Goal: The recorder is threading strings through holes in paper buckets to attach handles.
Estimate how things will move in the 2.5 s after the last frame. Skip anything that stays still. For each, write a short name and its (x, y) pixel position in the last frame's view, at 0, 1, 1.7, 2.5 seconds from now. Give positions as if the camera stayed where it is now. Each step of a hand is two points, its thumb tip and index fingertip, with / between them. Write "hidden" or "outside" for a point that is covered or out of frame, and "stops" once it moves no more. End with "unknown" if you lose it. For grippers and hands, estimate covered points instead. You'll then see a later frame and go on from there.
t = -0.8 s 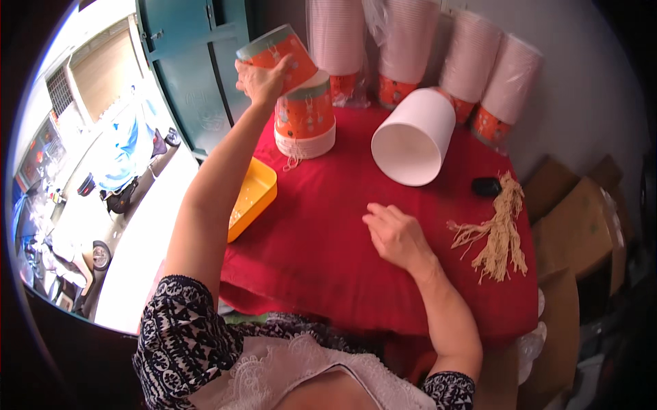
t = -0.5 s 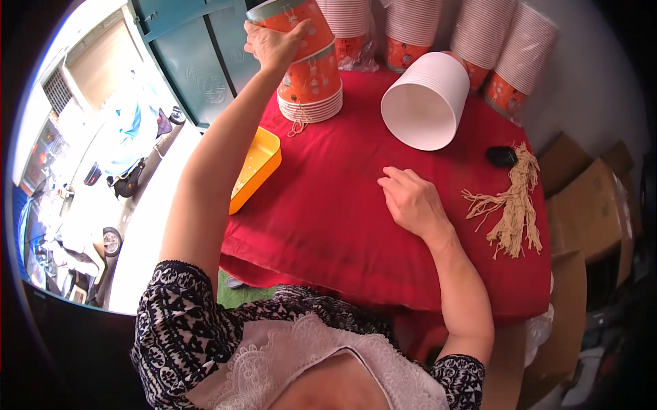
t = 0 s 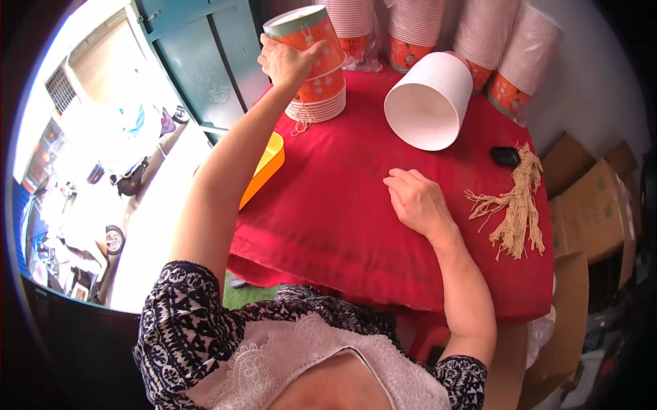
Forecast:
orange paper bucket with green band: (305, 45) (312, 60) (312, 64) (314, 65)
left hand: (325, 46)/(260, 36) (314, 44)/(284, 40) (315, 49)/(284, 44) (317, 59)/(289, 39)

